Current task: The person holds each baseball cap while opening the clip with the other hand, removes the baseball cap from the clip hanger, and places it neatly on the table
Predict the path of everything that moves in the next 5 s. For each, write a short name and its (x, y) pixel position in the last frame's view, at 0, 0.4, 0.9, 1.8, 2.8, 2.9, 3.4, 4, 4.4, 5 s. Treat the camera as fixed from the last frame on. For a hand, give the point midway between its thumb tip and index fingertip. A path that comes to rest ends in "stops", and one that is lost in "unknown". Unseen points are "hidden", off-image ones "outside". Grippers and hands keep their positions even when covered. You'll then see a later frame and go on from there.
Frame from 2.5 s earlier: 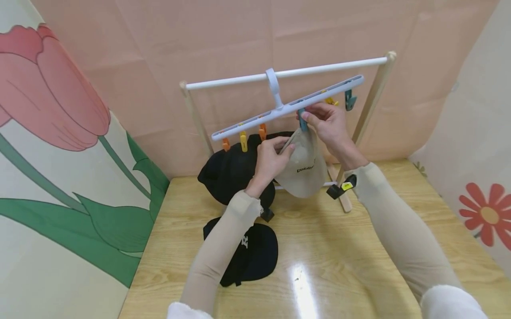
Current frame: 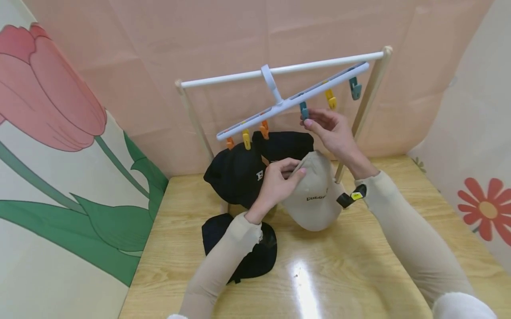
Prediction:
beige baseball cap: (313, 192) (315, 195) (316, 200) (306, 203) (308, 205) (308, 205) (309, 208) (306, 219) (302, 226) (291, 234)
left hand: (315, 168) (315, 172) (316, 175) (309, 172) (307, 175) (306, 176) (300, 186) (293, 197) (287, 205) (274, 212)
right hand: (314, 117) (322, 126) (339, 144) (346, 190) (341, 208) (341, 208) (345, 206) (344, 214) (339, 219) (331, 225)

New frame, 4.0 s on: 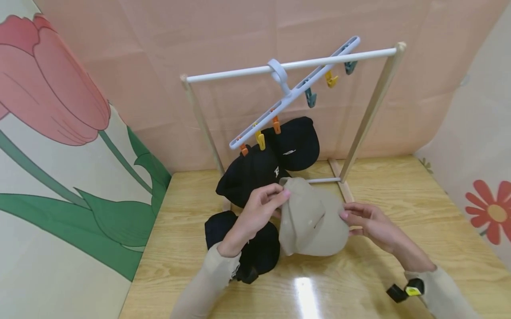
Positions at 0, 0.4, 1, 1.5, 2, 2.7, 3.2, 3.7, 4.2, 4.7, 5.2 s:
beige baseball cap: (311, 219) (307, 226) (296, 234) (286, 237) (278, 236) (271, 235) (267, 237) (264, 237) (262, 238) (259, 240) (257, 241)
left hand: (299, 197) (293, 205) (280, 211) (268, 215) (260, 215) (254, 217) (249, 217) (245, 217) (243, 218) (238, 223) (236, 225)
right hand: (350, 214) (345, 220) (336, 225) (325, 228) (318, 228) (309, 229) (305, 229) (303, 227) (300, 227) (298, 227) (295, 229)

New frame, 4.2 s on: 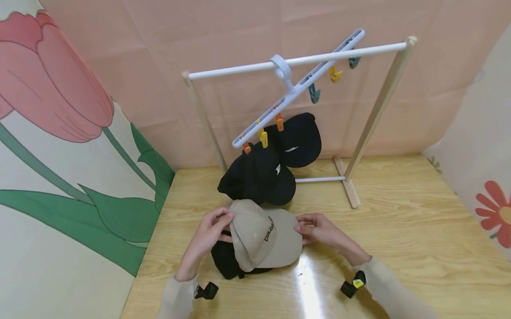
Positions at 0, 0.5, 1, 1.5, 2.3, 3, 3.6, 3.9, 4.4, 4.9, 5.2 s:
left hand: (245, 216) (241, 221) (238, 224) (236, 227) (238, 229) (238, 231) (242, 220) (254, 214) (277, 195) (289, 168) (292, 162)
right hand: (303, 226) (301, 226) (297, 228) (296, 230) (298, 230) (300, 231) (311, 211) (314, 199) (315, 170) (314, 139) (309, 131)

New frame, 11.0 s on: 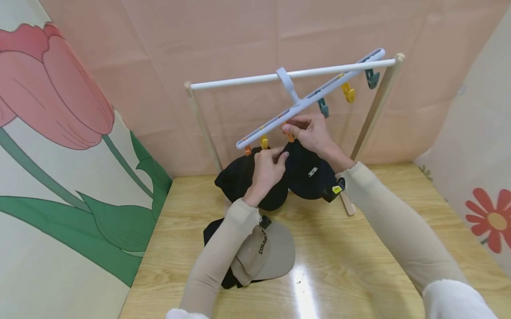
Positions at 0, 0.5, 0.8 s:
navy baseball cap with white logo: (307, 171) (309, 175) (309, 182)
left hand: (298, 150) (302, 156) (303, 163)

